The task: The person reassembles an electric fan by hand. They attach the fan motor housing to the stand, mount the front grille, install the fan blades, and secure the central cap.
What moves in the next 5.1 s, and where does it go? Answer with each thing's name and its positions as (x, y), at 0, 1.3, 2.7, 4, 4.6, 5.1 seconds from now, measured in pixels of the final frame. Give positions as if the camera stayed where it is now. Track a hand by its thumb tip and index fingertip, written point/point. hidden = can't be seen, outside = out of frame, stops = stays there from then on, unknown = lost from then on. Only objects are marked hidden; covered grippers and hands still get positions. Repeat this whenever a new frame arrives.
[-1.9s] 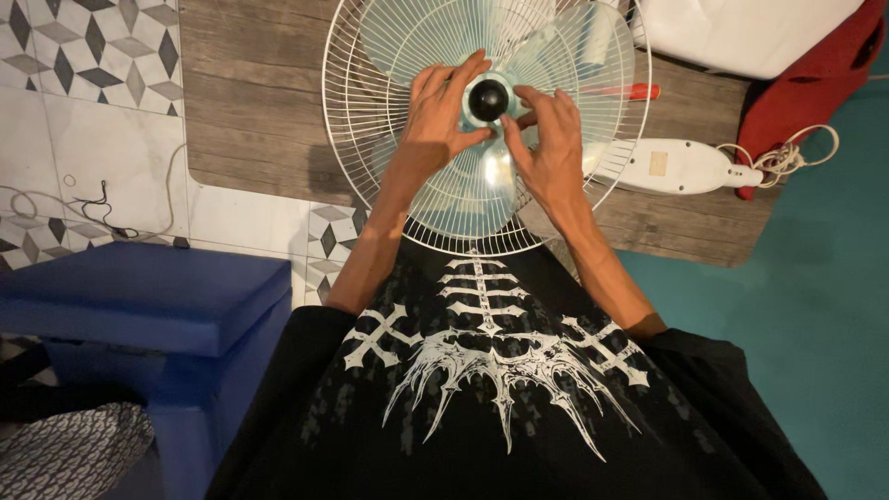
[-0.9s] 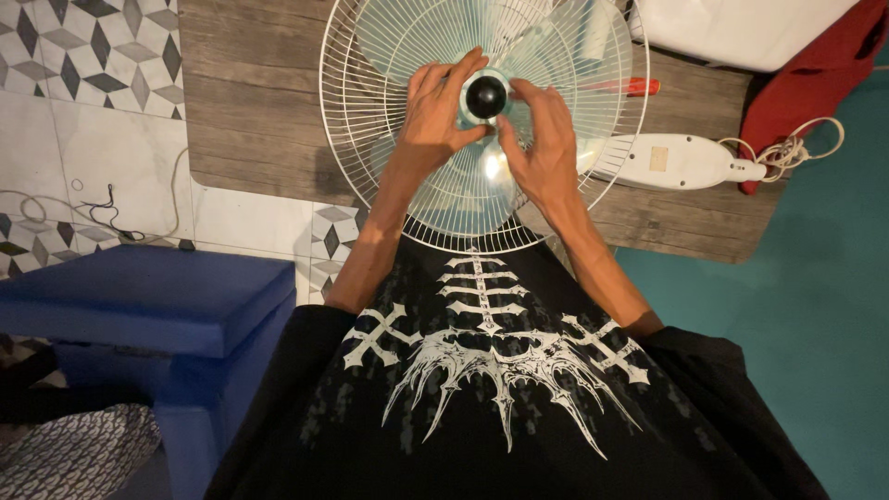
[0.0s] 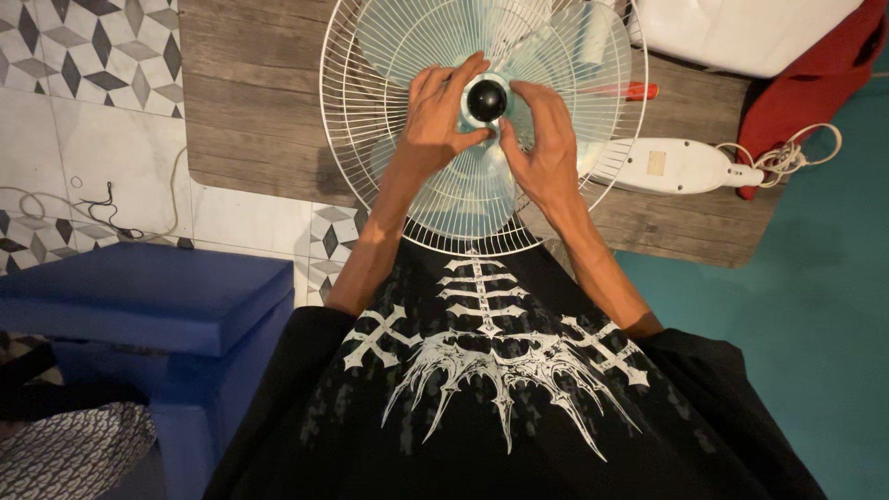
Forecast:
right hand: (503, 125)/(514, 84) (476, 117)/(501, 90) (497, 121)/(508, 86) (486, 118)/(480, 85) (481, 116)/(490, 76) (477, 113)/(489, 75)

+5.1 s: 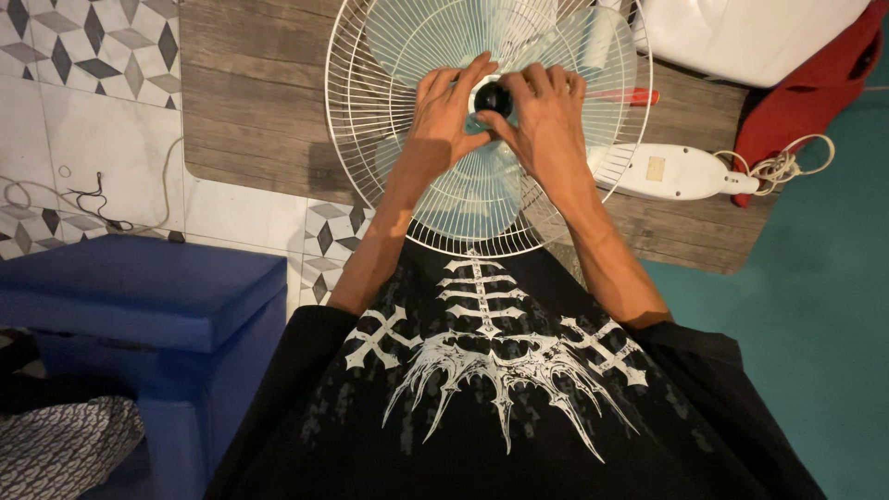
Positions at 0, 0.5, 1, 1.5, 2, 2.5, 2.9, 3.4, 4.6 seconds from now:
fan head with white wire grille and blue blades: (489, 97) (489, 96) (488, 98) (489, 99) (488, 98) (486, 99) (489, 98) (492, 101) (501, 121)
left hand: (492, 140)/(489, 55) (491, 140)/(488, 55) (493, 139)/(488, 54) (493, 143)/(489, 55) (492, 140)/(491, 57) (492, 137)/(494, 60) (497, 137)/(494, 64) (496, 142)/(490, 61) (483, 147)/(491, 84)
right hand: (484, 116)/(497, 78) (489, 120)/(493, 87) (499, 129)/(484, 103) (497, 121)/(497, 85) (492, 123)/(489, 87) (484, 121)/(497, 87) (493, 125)/(493, 86) (516, 111)/(525, 78) (619, 153)/(636, 130)

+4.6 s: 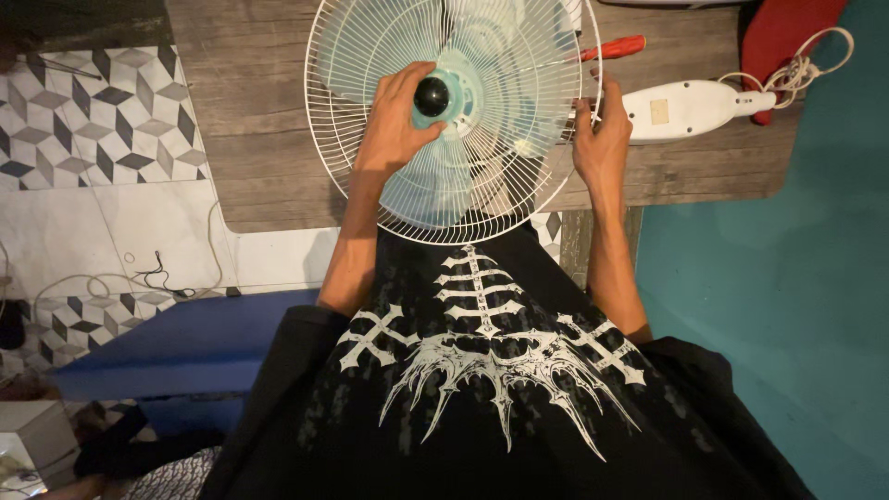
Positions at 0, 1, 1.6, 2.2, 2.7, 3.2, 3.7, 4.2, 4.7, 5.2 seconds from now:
fan head with white wire grille and blue blades: (453, 97) (462, 77) (455, 81) (456, 82) (456, 72) (460, 76) (459, 75) (459, 80) (440, 86) (436, 90)
round black fan cap: (432, 96) (462, 74) (460, 80) (462, 82) (452, 66) (458, 74) (462, 73) (466, 79) (440, 89) (419, 88)
left hand: (441, 127)/(431, 62) (317, 95)/(293, 49) (313, 105)/(299, 54) (307, 94)/(297, 53) (310, 99)/(299, 54) (315, 98)/(304, 51) (316, 98)/(309, 47) (348, 79)/(336, 43) (460, 123)/(443, 71) (440, 118)/(418, 58)
right hand: (584, 100)/(597, 70) (617, 67)/(628, 42) (500, 35)/(504, 1) (514, 67)/(518, 44) (466, 97)/(466, 53) (462, 96)/(462, 56) (462, 95)/(477, 60) (470, 103)/(482, 69) (536, 84)/(534, 60) (624, 60)/(623, 47)

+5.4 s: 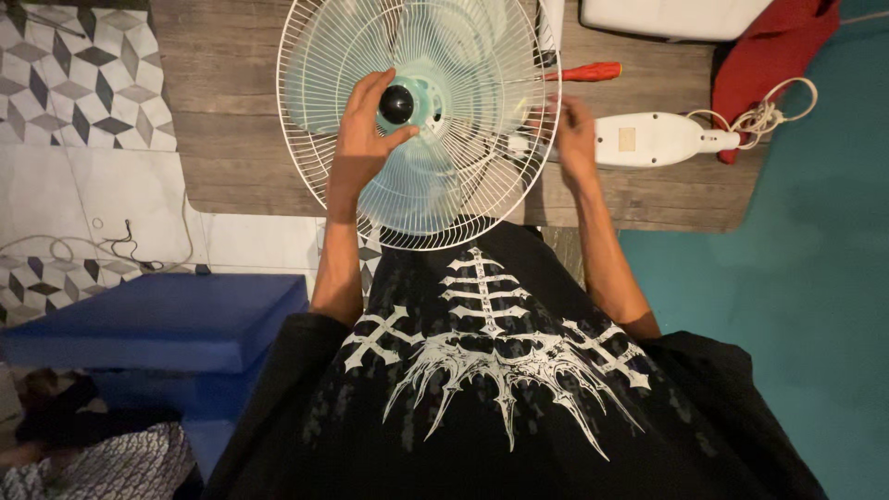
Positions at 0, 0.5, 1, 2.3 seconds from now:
fan head with white wire grille and blue blades: (420, 107) (408, 103) (405, 102) (409, 43)
round black fan cap: (396, 104) (374, 102) (361, 97) (351, 27)
left hand: (417, 134)/(392, 70) (396, 133)/(370, 70) (382, 121)/(356, 64) (361, 20)/(358, 21)
right hand: (548, 115)/(550, 101) (436, 155)/(436, 128) (423, 151)/(427, 120) (414, 86)/(432, 23)

